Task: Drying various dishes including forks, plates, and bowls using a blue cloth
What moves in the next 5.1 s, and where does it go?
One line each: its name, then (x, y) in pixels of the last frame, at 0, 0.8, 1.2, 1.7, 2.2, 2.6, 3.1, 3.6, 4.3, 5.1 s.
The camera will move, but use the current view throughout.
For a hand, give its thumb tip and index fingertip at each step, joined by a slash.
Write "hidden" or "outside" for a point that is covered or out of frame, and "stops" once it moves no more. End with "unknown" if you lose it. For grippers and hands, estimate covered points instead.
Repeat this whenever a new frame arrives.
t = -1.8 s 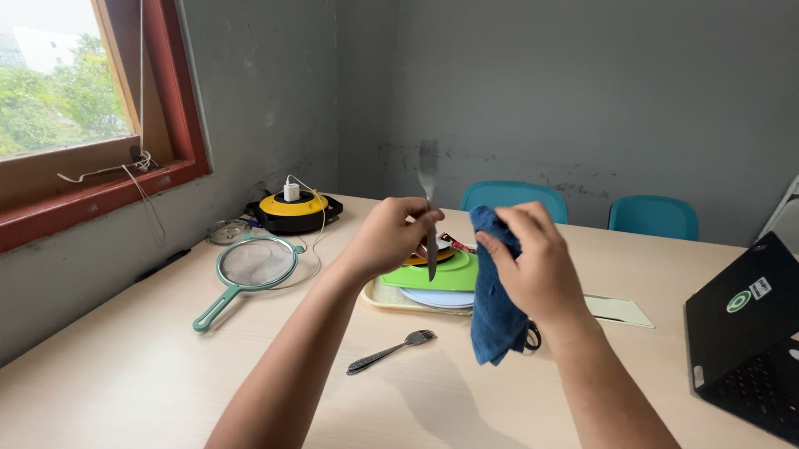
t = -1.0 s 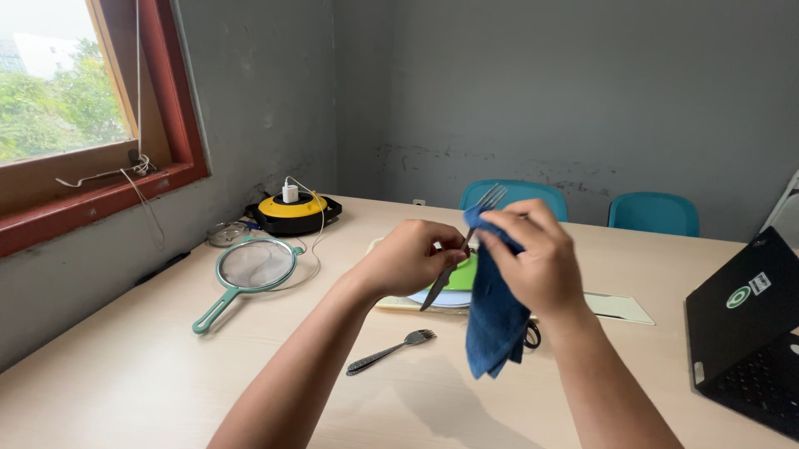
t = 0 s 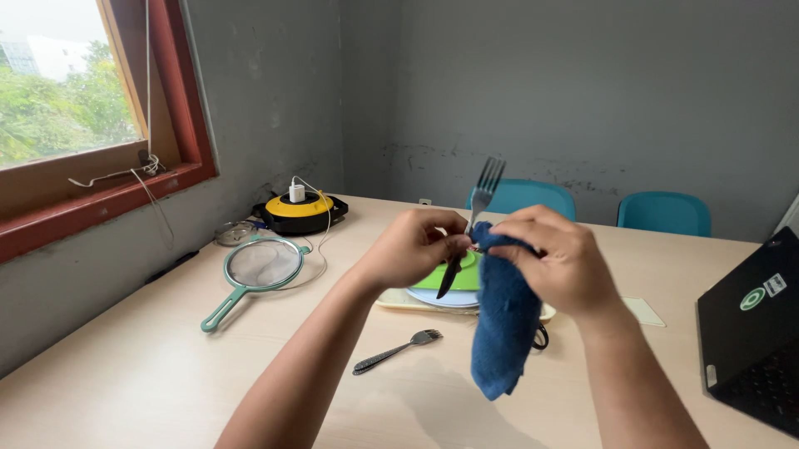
metal fork: (469, 228) (410, 341) (394, 344) stops
blue cloth: (504, 312) (583, 290) (576, 294) (567, 300) (554, 273) (568, 268) (546, 239) (501, 262) (493, 251) (471, 280)
white floral deep plate: hidden (433, 234) (433, 234) (447, 230) (426, 195) (439, 191) (462, 215) (479, 241) (483, 232) (472, 272)
left hand: (463, 243)/(473, 243) (417, 349)/(410, 341) (419, 257)/(431, 251) (430, 250)/(428, 230) (389, 210)/(397, 203) (392, 207)/(393, 203) (410, 217)/(418, 213) (445, 228)/(447, 232) (444, 221)/(449, 223) (440, 209)/(437, 241)
right hand: (491, 243)/(491, 228) (570, 230)/(569, 219) (564, 234)/(562, 223) (558, 238)/(557, 228) (581, 218)/(581, 206) (588, 201)/(593, 186) (581, 221)/(588, 165) (509, 230)/(530, 190) (495, 240)/(491, 193) (479, 253)/(461, 213)

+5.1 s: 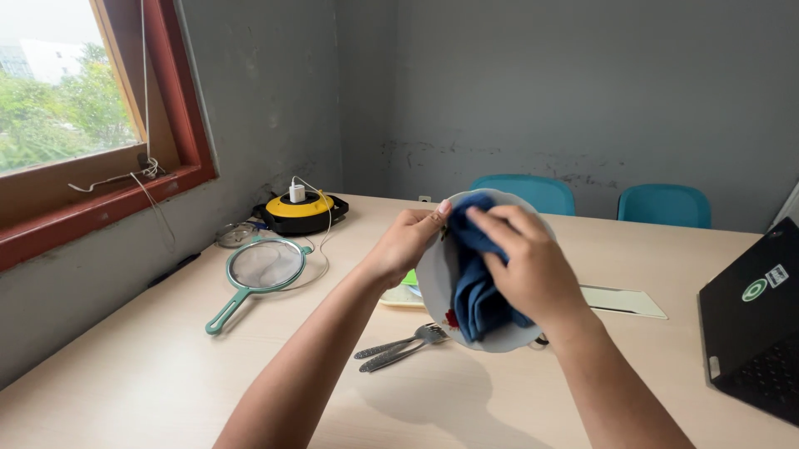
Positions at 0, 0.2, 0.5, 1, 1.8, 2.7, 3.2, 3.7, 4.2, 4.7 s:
blue cloth: (481, 277) (490, 304) (502, 292) (500, 294) (514, 280) (482, 313) (477, 307) (477, 307) (473, 285) (486, 273)
white floral deep plate: (484, 269) (477, 259) (471, 276) (452, 263) (473, 270) (485, 256) (486, 250) (489, 248) (486, 229) (506, 265)
left hand: (448, 207)/(445, 239) (449, 201)/(445, 229) (448, 203)/(442, 230) (439, 205)/(432, 228) (451, 208)/(452, 232) (448, 238)/(453, 227) (451, 233)/(454, 218) (451, 234)/(452, 218) (446, 214)/(442, 207) (472, 197)/(475, 227)
right hand: (488, 250)/(469, 211) (488, 269)/(459, 244) (495, 263)/(469, 231) (510, 263)/(492, 224) (519, 258)/(502, 220) (516, 263)/(516, 179) unknown

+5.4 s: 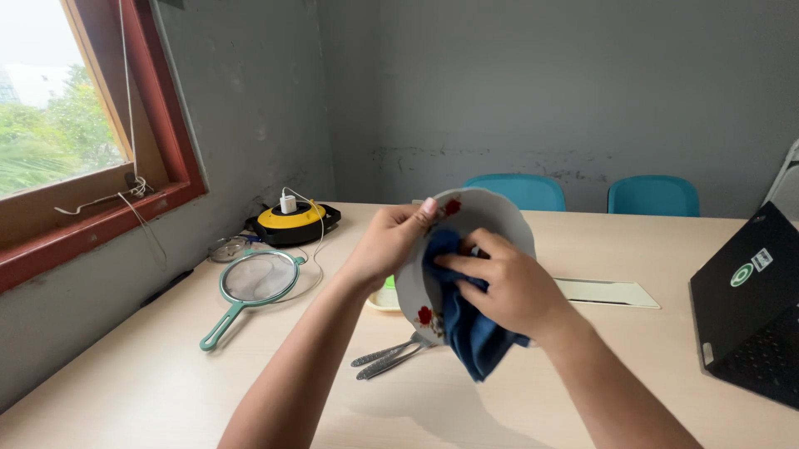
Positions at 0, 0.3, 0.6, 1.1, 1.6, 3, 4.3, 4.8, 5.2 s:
blue cloth: (467, 307) (522, 265) (464, 288) (505, 252) (467, 266) (558, 252) (524, 255) (477, 243) (491, 223)
white floral deep plate: (466, 266) (461, 258) (491, 270) (467, 257) (446, 209) (491, 234) (479, 262) (467, 221) (426, 182)
left hand: (441, 203)/(434, 239) (433, 196)/(430, 233) (456, 203)/(468, 232) (442, 197)/(443, 236) (385, 167)/(401, 195) (426, 218)/(434, 228) (445, 210)/(450, 227) (406, 188)/(417, 202) (341, 165)/(356, 175)
right hand: (461, 280)/(440, 260) (526, 230)/(517, 199) (460, 260)/(448, 227) (514, 223)/(516, 190) (469, 253)/(457, 230) (553, 212)/(553, 198) (520, 213)/(526, 191) (433, 271)/(416, 270) (474, 259)/(456, 257)

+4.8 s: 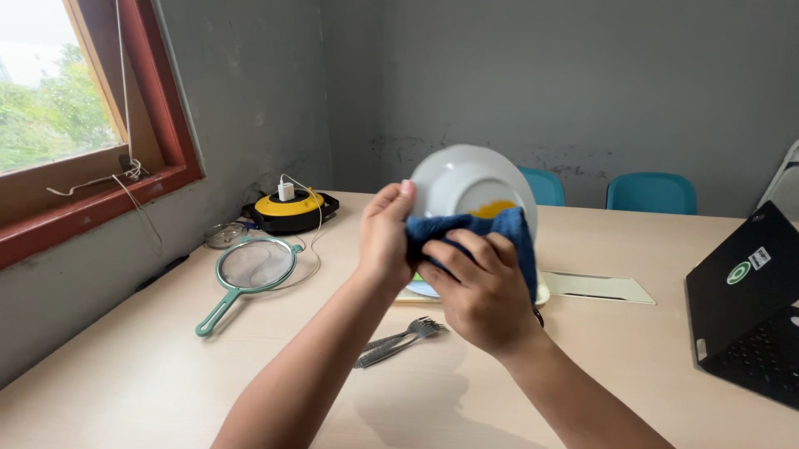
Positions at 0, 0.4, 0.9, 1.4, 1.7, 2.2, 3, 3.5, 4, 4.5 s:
blue cloth: (481, 239) (495, 220) (533, 228) (481, 239) (501, 259) (491, 221) (494, 232) (504, 238) (493, 236) (529, 242)
white floral deep plate: (469, 217) (429, 177) (458, 236) (457, 264) (452, 261) (468, 248) (447, 194) (467, 223) (466, 241) (460, 234)
left hand: (409, 182)/(420, 197) (343, 158)/(358, 168) (404, 182)/(411, 197) (439, 199)/(441, 216) (440, 199)/(440, 223) (436, 189)/(442, 209) (376, 159)/(386, 177) (433, 183)/(439, 204) (449, 193)/(454, 221) (433, 180)/(436, 211)
right hand: (435, 267)/(417, 265) (476, 256)/(458, 254) (536, 201)/(541, 177) (447, 261)/(433, 247) (488, 227)/(478, 204) (447, 259)/(434, 229) (477, 261)/(489, 209) (510, 230)/(522, 177) (478, 249)/(474, 210) (542, 205)/(541, 179)

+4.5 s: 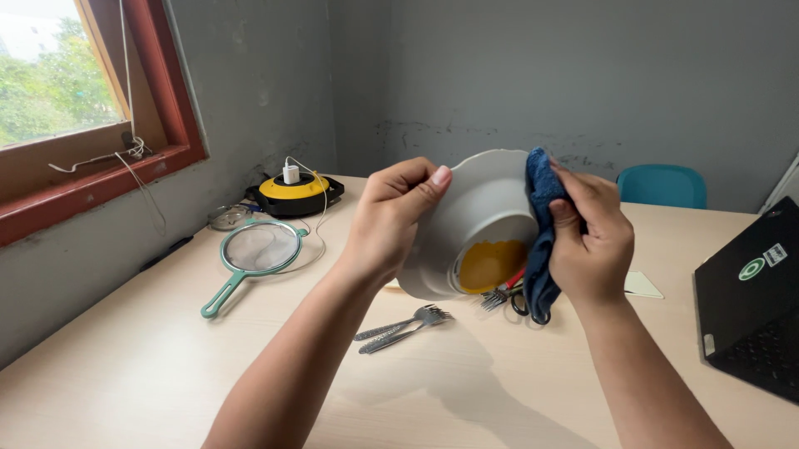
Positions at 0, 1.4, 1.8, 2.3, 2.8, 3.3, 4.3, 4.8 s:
blue cloth: (542, 234) (539, 227) (562, 220) (507, 238) (555, 230) (475, 248) (546, 249) (515, 251)
white floral deep plate: (472, 224) (455, 153) (466, 209) (466, 258) (480, 220) (449, 184) (490, 240) (480, 244)
left hand: (446, 169)/(448, 200) (340, 127)/(325, 175) (410, 158)/(390, 192) (466, 198)/(470, 219) (420, 160)/(430, 177) (374, 159)/(389, 174) (459, 192)/(461, 216) (459, 184)/(461, 212)
right hand: (556, 197)/(556, 171) (494, 257)/(489, 260) (578, 210)/(577, 194) (496, 228)/(489, 206) (578, 189)/(569, 169) (464, 247)/(465, 223) (556, 187)/(553, 170) (522, 202)/(518, 186)

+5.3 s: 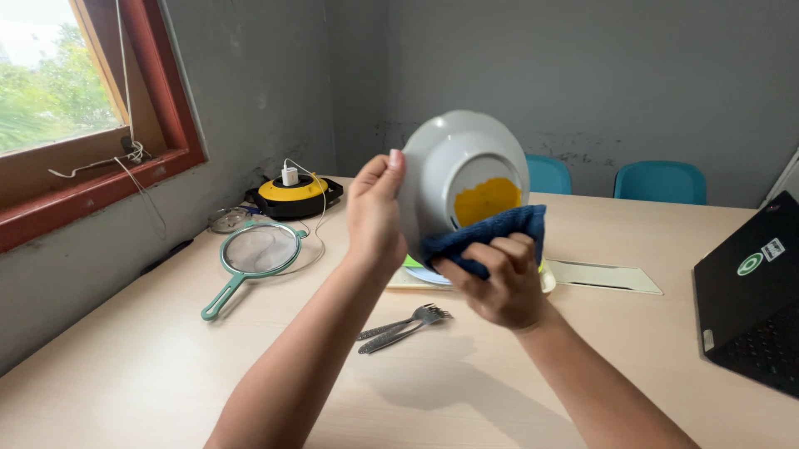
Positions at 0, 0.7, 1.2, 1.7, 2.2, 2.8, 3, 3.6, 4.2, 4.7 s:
blue cloth: (487, 237) (535, 233) (502, 233) (484, 242) (546, 239) (545, 229) (531, 245) (528, 249) (489, 217) (470, 223)
white floral deep plate: (463, 193) (457, 199) (457, 254) (469, 214) (462, 198) (473, 190) (469, 198) (478, 240) (462, 220) (489, 256)
left hand: (395, 157)/(405, 178) (386, 155)/(389, 174) (462, 199)/(458, 222) (427, 170)/(433, 192) (383, 158)/(384, 185) (378, 154)/(396, 151) (415, 193)/(432, 193) (438, 224)/(456, 186) (423, 214)/(449, 176) (443, 231)/(462, 217)
right hand: (451, 268)/(443, 266) (550, 217)/(554, 200) (494, 229)/(485, 211) (443, 278)/(434, 275) (551, 208)/(585, 151) (551, 208)/(556, 202) (528, 224)/(529, 214) (520, 200)/(550, 195) (508, 243)/(478, 199) (464, 260)/(466, 192)

